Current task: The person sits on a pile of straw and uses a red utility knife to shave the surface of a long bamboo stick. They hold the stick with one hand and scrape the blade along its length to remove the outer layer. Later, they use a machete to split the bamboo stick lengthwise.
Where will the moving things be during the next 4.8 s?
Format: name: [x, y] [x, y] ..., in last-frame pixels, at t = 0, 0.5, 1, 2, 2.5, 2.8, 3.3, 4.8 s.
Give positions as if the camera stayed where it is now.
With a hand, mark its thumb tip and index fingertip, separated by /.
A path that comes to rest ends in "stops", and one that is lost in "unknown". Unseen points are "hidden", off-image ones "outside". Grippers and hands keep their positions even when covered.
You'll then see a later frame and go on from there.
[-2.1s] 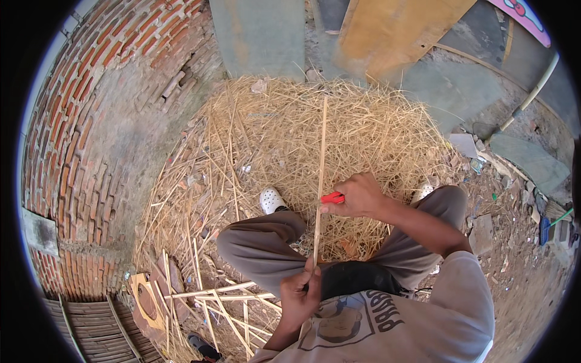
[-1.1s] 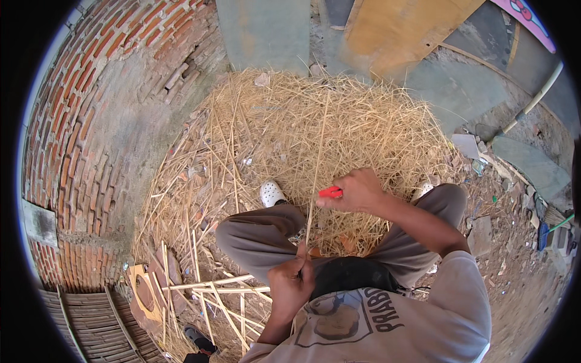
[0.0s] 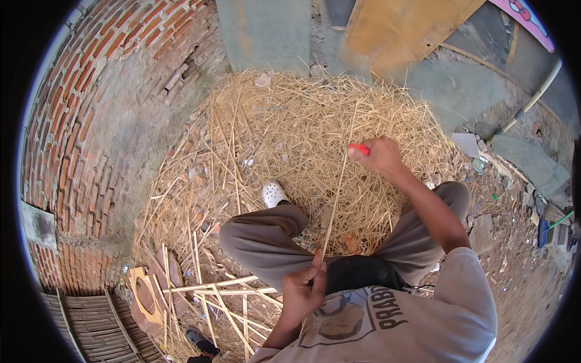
long thin bamboo stick: [338, 195] [320, 190] [331, 194] [330, 194] [322, 181] [322, 180] [332, 182] [332, 197]
red utility knife: [360, 149] [336, 192] [350, 160] [386, 108] [336, 200] [341, 196] [350, 156] [348, 156]
left hand: [322, 267]/[321, 252] [315, 256]/[314, 242] [320, 261]/[319, 248] [317, 273]/[319, 264] [318, 244]/[315, 227] [318, 239]/[314, 223] [324, 250]/[321, 234] [325, 268]/[325, 254]
right hand: [345, 154]/[367, 160] [324, 205]/[349, 192] [334, 176]/[359, 170] [373, 103]/[393, 126] [327, 217]/[353, 195] [330, 216]/[354, 194] [333, 177]/[362, 166] [335, 166]/[360, 163]

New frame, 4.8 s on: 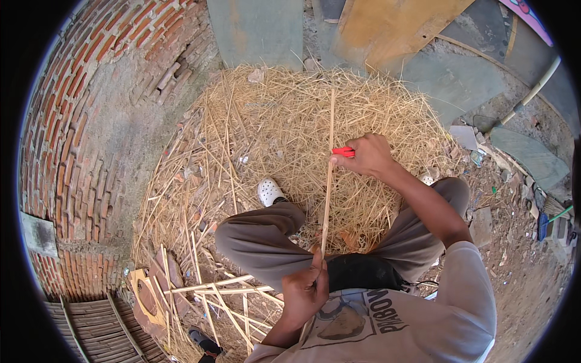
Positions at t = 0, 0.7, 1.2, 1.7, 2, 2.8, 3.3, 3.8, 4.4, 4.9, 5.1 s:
long thin bamboo stick: [328, 195] [338, 201] [319, 197] [314, 189] [319, 185] [342, 189] [346, 201] [312, 190] [321, 192] [332, 196] [335, 195]
red utility knife: [344, 152] [362, 118] [381, 108] [334, 184] [333, 193] [364, 130] [377, 103] [334, 192] [339, 181] [352, 143] [357, 136]
left hand: [322, 268]/[321, 254] [323, 281]/[323, 268] [312, 280]/[313, 267] [310, 253]/[308, 233] [314, 252]/[312, 232] [327, 274]/[327, 251] [324, 294]/[325, 273] [309, 256]/[306, 236] [317, 262]/[314, 241] [321, 274]/[320, 252] [322, 278]/[321, 256]
right hand: [331, 163]/[356, 158] [348, 123]/[373, 129] [366, 102]/[386, 125] [322, 204]/[349, 186] [322, 216]/[346, 193] [350, 133]/[374, 136] [363, 104]/[388, 114] [320, 208]/[344, 191] [324, 196]/[350, 179] [336, 151]/[364, 149] [342, 142]/[368, 142]

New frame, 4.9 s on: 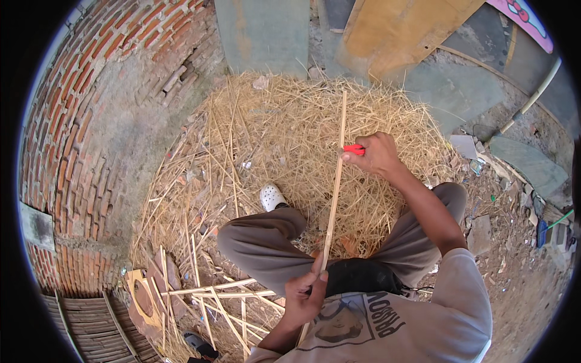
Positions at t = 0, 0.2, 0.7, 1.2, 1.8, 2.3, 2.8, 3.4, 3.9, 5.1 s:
long thin bamboo stick: [335, 200] [338, 199] [358, 212] [318, 192] [319, 190] [335, 199] [347, 201] [322, 180] [325, 187] [320, 184]
red utility knife: [355, 150] [360, 143] [398, 105] [336, 199] [338, 193] [356, 152] [402, 93] [340, 193] [346, 161] [338, 190]
left hand: [324, 276]/[323, 254] [324, 280]/[324, 258] [325, 304]/[328, 286] [313, 264]/[312, 242] [315, 256]/[314, 236] [326, 274]/[326, 253] [323, 289]/[324, 268] [317, 251]/[313, 229] [323, 263]/[318, 239] [315, 260]/[311, 237]
right hand: [340, 157]/[366, 156] [345, 149]/[370, 149] [387, 93]/[399, 121] [324, 220]/[345, 197] [326, 211]/[350, 191] [340, 159]/[365, 159] [387, 86]/[401, 112] [328, 212]/[356, 191] [334, 172]/[362, 163] [327, 210]/[352, 190]

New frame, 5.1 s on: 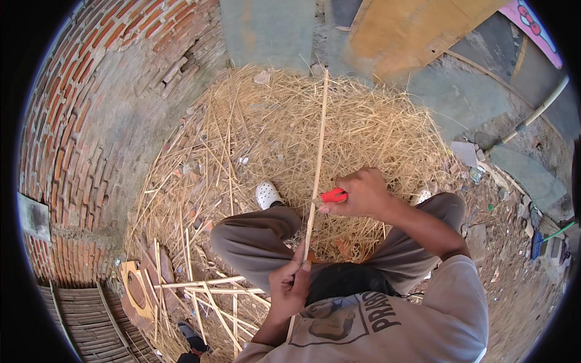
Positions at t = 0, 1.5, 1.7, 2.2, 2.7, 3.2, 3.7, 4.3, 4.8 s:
long thin bamboo stick: [316, 189] [343, 207] [350, 211] [312, 197] [322, 194] [342, 205] [332, 211] [347, 194] [319, 187]
red utility knife: [335, 196] [374, 120] [384, 112] [333, 205] [338, 191] [370, 133] [406, 108] [367, 143] [335, 195]
left hand: [307, 267]/[305, 243] [319, 298]/[321, 277] [321, 309]/[324, 287] [304, 276]/[300, 255] [311, 276]/[308, 253] [319, 294]/[321, 274] [313, 298]/[314, 300] [326, 254]/[331, 242] [312, 239]/[317, 228]
right hand: [322, 216]/[349, 196] [357, 126]/[382, 131] [374, 107]/[394, 123] [321, 220]/[349, 200] [324, 214]/[352, 193] [354, 136]/[379, 140] [388, 99]/[401, 126] [347, 143]/[355, 161] [324, 209]/[355, 191]

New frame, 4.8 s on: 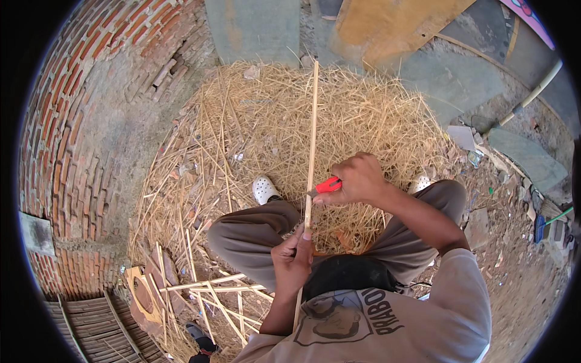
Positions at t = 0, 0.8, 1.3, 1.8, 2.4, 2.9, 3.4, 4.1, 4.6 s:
long thin bamboo stick: [310, 180] [335, 198] [327, 210] [310, 192] [338, 201] [307, 190] [320, 195] [306, 195] [303, 196]
red utility knife: [329, 186] [364, 120] [412, 93] [330, 196] [368, 119] [325, 211] [343, 159] [323, 193] [323, 188]
left hand: [307, 233]/[312, 221] [321, 273]/[324, 260] [312, 285]/[318, 275] [307, 256]/[306, 241] [321, 279]/[324, 269] [302, 255]/[301, 239] [311, 261]/[312, 245] [304, 253]/[307, 239] [301, 255]/[305, 242]
right hand: [318, 202]/[349, 182] [349, 122]/[376, 129] [391, 84]/[405, 110] [319, 217]/[348, 193] [354, 120]/[376, 131] [316, 220]/[343, 199] [323, 183]/[354, 173] [314, 212]/[343, 187] [312, 209]/[342, 184]

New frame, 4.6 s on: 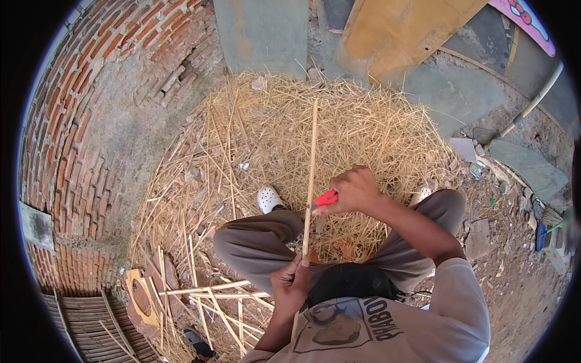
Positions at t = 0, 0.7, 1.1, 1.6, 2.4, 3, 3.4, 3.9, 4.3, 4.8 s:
long thin bamboo stick: [309, 204] [328, 215] [315, 209] [317, 204] [340, 212] [308, 202] [315, 205] [328, 213] [330, 218] [317, 206]
red utility knife: [328, 198] [356, 143] [337, 189] [332, 200] [367, 135] [327, 215] [328, 214] [354, 151] [389, 123] [336, 186]
left hand: [305, 262]/[309, 250] [313, 285]/[320, 277] [308, 278]/[309, 265] [313, 271]/[314, 259] [325, 290]/[327, 280] [307, 268]/[307, 260] [311, 269]/[313, 267] [321, 282]/[322, 280] [317, 297]/[318, 298] [311, 269]/[309, 257]
right hand: [317, 217]/[347, 194] [342, 149]/[370, 155] [326, 197]/[353, 188] [323, 214]/[353, 199] [356, 135]/[379, 142] [317, 226]/[343, 208] [318, 228]/[344, 208] [336, 162]/[362, 161] [375, 114]/[389, 139] [320, 211]/[347, 197]

